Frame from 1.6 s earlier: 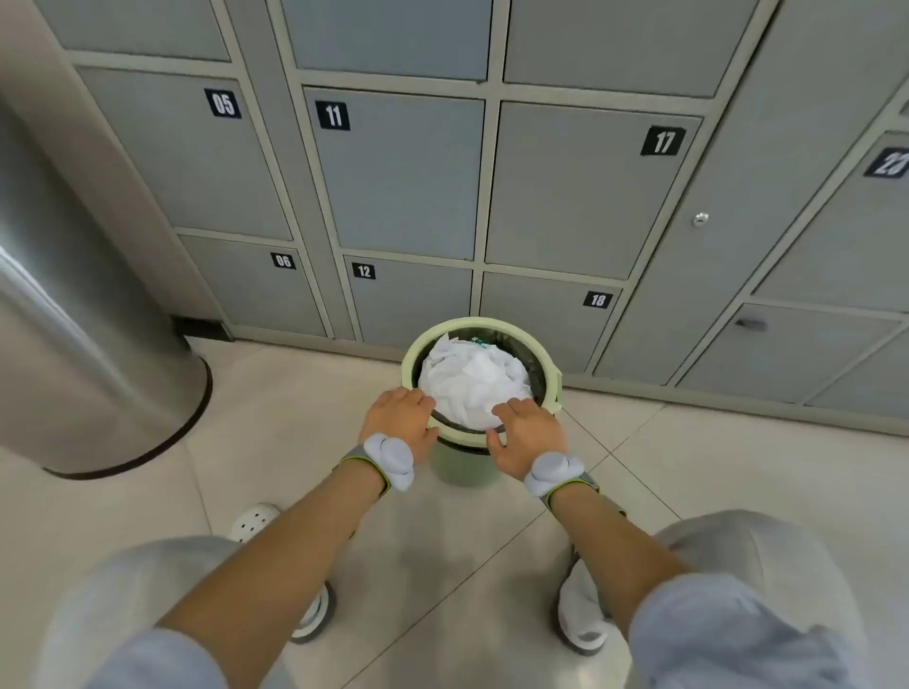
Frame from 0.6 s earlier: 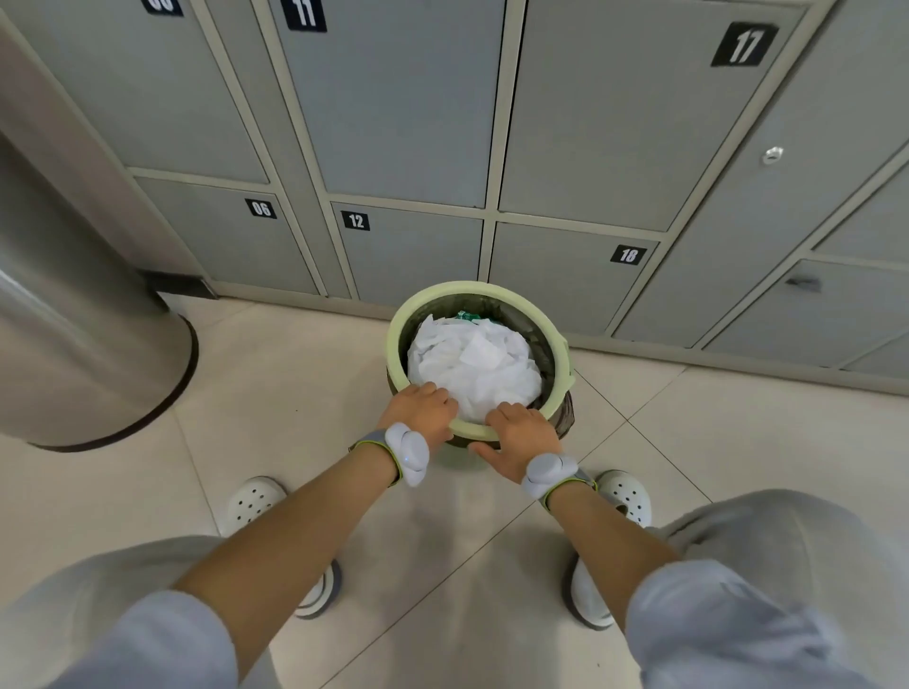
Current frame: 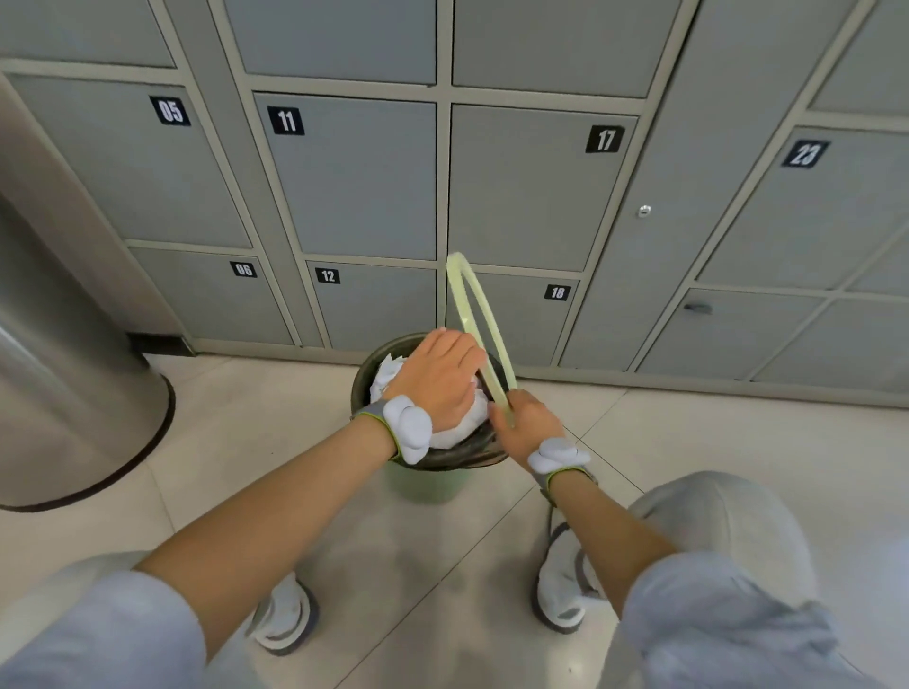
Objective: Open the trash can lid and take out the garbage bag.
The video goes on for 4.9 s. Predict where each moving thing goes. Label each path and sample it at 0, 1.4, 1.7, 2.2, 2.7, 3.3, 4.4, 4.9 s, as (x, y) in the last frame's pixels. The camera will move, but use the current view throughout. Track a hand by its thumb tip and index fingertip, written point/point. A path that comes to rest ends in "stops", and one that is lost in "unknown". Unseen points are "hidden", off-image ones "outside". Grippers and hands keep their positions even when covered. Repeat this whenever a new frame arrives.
light green ring-shaped trash can lid: (481, 335) (591, 345) stops
dark garbage bag with paper waste: (426, 405) (426, 405) (432, 387) (424, 392) (416, 397) (412, 387) (416, 376) (411, 379)
left hand: (468, 386)/(474, 362) (435, 486)/(438, 491) (419, 470)/(421, 471) (398, 468)/(406, 468) (386, 443)/(387, 443) (403, 366)/(400, 368) (366, 365)/(347, 370) (353, 371)/(360, 371)
right hand: (492, 404)/(504, 415) (511, 447)/(518, 459) (494, 452)/(493, 457) (490, 453)/(483, 449) (477, 423)/(476, 415) (450, 398)/(438, 398) (469, 332)/(476, 367) (471, 359)/(473, 371)

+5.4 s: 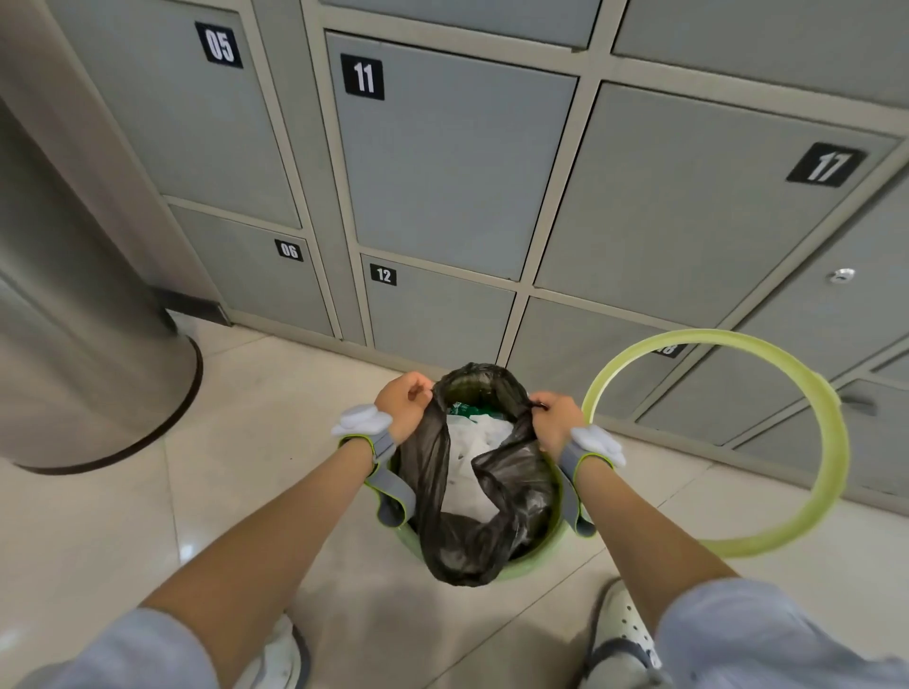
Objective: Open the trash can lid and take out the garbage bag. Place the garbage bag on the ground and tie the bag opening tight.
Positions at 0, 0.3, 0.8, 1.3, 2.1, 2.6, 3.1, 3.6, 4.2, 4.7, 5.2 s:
dark garbage bag with paper waste: (474, 472) (475, 491) (470, 488) (464, 482) (477, 483) (475, 469) (479, 459) (392, 402) (190, 490) (180, 496) (184, 512)
left hand: (422, 396)/(429, 398) (411, 425)/(410, 441) (434, 474)/(391, 440) (386, 468)/(380, 467) (389, 440)/(381, 439) (377, 399)/(386, 407) (372, 360)/(383, 368) (221, 277)/(248, 274) outside/(19, 416) (49, 500)/(81, 499) (70, 521)/(70, 524)
right hand: (536, 411)/(519, 400) (558, 435)/(550, 438) (494, 414)/(570, 431) (520, 450)/(534, 451) (625, 456)/(570, 450) (578, 408)/(566, 398) (599, 370)/(579, 366) (492, 271)/(465, 271) (247, 349)/(228, 349) (235, 406)/(237, 406) (252, 453)/(260, 442)

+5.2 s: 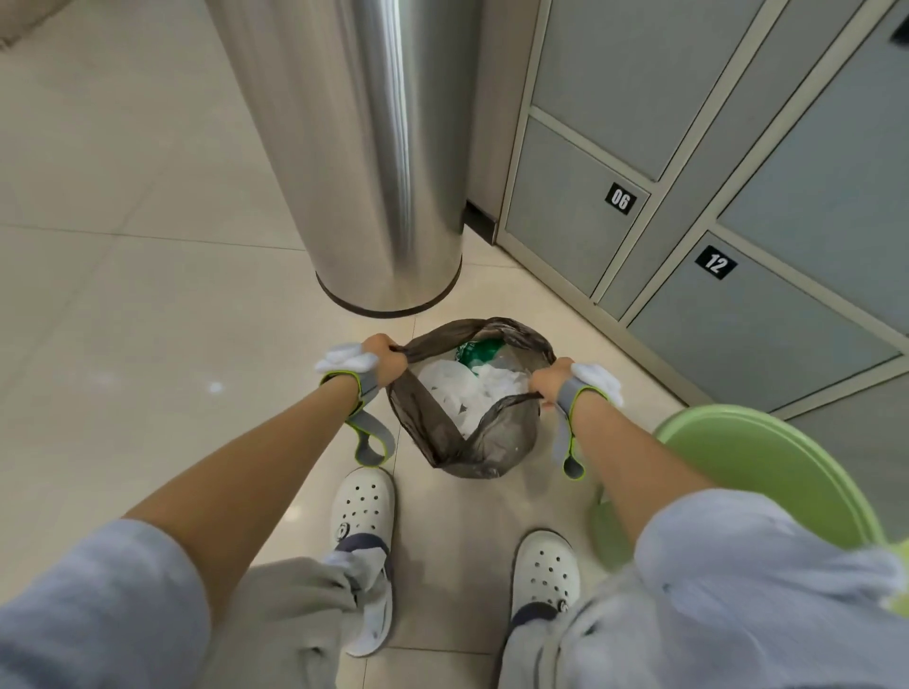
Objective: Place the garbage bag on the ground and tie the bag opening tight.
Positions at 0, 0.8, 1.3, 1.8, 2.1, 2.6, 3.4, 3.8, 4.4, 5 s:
dark garbage bag with paper waste: (467, 398) (467, 397) (470, 386) (476, 362) (473, 409) (463, 541) (459, 613) (472, 611) (471, 629) (465, 604)
right hand: (534, 378)/(544, 372) (603, 369)/(591, 363) (567, 358)/(561, 347) (610, 305)/(601, 308) (622, 328)/(610, 330) (576, 451)/(582, 449) (557, 520)/(551, 532) (542, 528)/(527, 519) (506, 552)/(488, 550) (508, 537)/(493, 544)

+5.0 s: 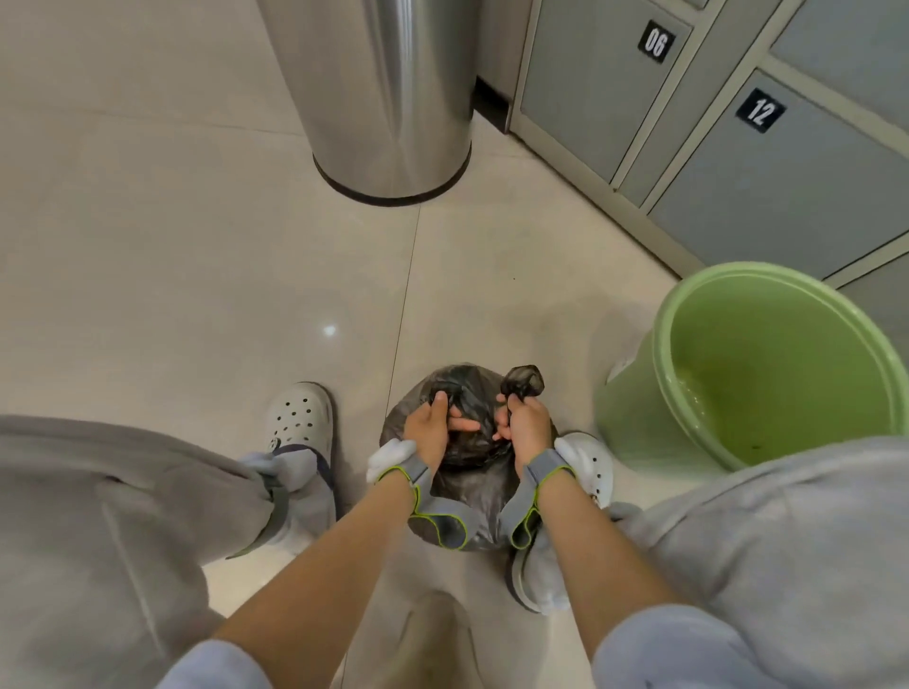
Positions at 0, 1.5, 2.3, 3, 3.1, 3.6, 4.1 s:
left hand: (440, 390)/(460, 417) (437, 355)/(459, 380) (477, 404)/(488, 408) (496, 412)/(484, 425) (485, 410)/(480, 432) (475, 399)/(482, 405) (484, 409)/(480, 437)
right hand: (512, 397)/(496, 402) (505, 418)/(496, 419) (472, 403)/(459, 414) (505, 384)/(498, 418) (503, 389)/(498, 415) (488, 401)/(490, 416) (498, 394)/(490, 407)

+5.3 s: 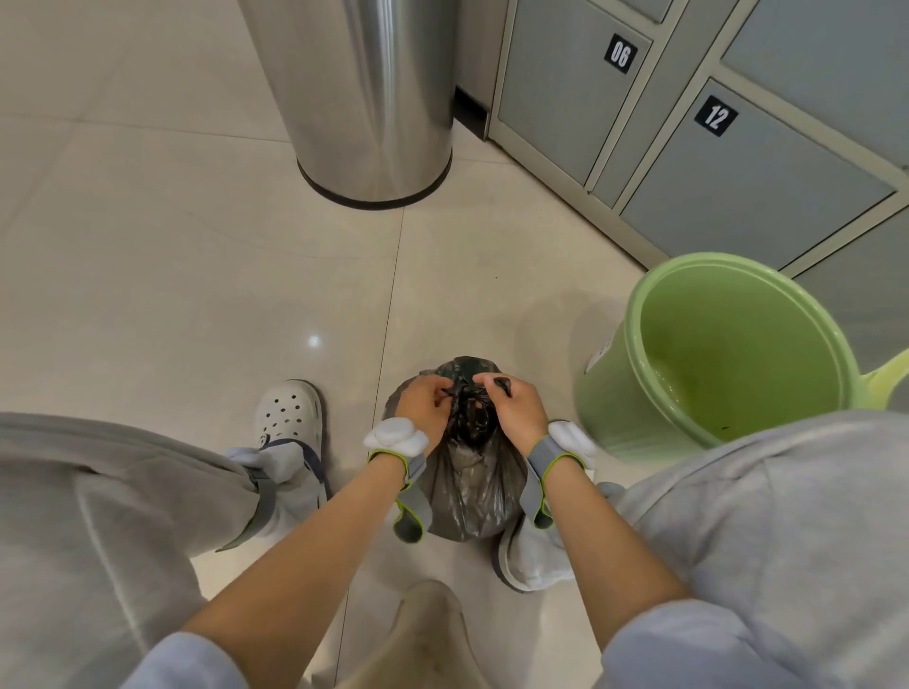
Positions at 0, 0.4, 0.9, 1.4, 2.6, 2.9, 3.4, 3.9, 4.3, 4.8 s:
dark garbage bag with paper waste: (463, 452) (465, 446) (455, 396) (461, 415) (462, 402) (463, 414) (476, 390) (463, 411) (465, 401) (468, 431)
left hand: (444, 401)/(448, 389) (440, 394)/(429, 396) (402, 396)/(396, 401) (397, 395)/(390, 405) (467, 349)/(475, 361) (457, 337)/(470, 347) (436, 334)/(447, 347) (496, 356)/(495, 373) (486, 356)/(493, 361) (457, 403)/(455, 406)
right hand: (488, 379)/(473, 382) (501, 382)/(499, 397) (536, 378)/(532, 387) (538, 370)/(532, 388) (481, 367)/(475, 365) (465, 373)/(463, 366) (488, 360)/(483, 366) (488, 383)/(471, 373) (478, 377)/(469, 385) (472, 404)/(471, 412)

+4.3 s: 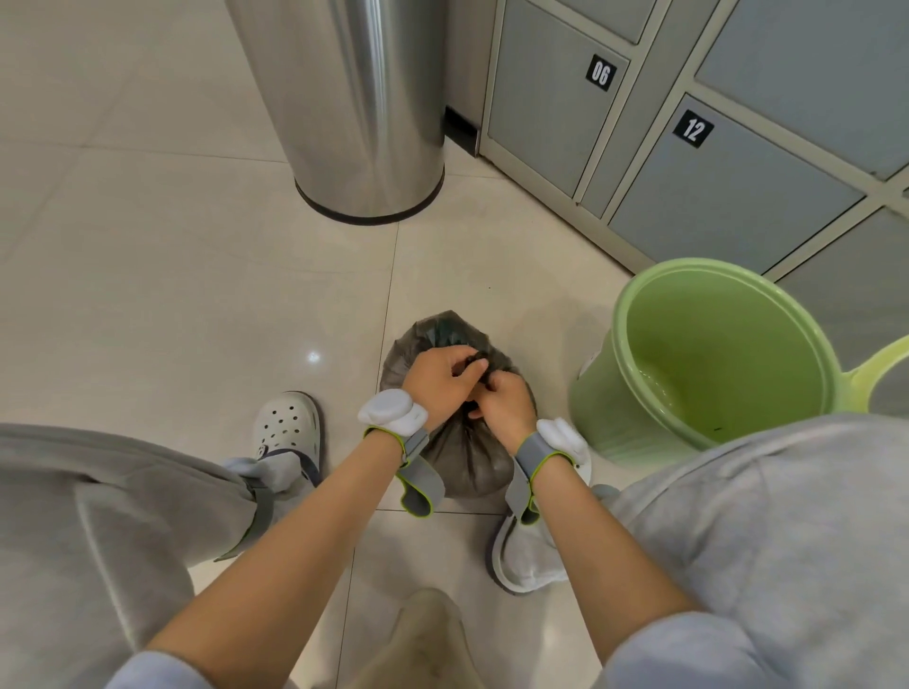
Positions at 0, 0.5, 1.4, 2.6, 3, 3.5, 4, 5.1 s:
dark garbage bag with paper waste: (459, 406) (463, 437) (467, 429) (466, 436) (468, 436) (462, 438) (461, 439) (459, 446)
left hand: (478, 362)/(485, 366) (451, 409)/(450, 412) (472, 417)/(471, 410) (473, 410)/(472, 391) (472, 415)/(469, 398) (461, 406)/(464, 402) (465, 414)/(464, 420) (457, 415)/(457, 415)
right hand: (471, 383)/(463, 391) (467, 410)/(466, 417) (479, 408)/(476, 403) (492, 404)/(476, 402) (487, 408)/(474, 407) (492, 416)/(480, 407) (487, 415)/(481, 406) (485, 421)/(478, 407)

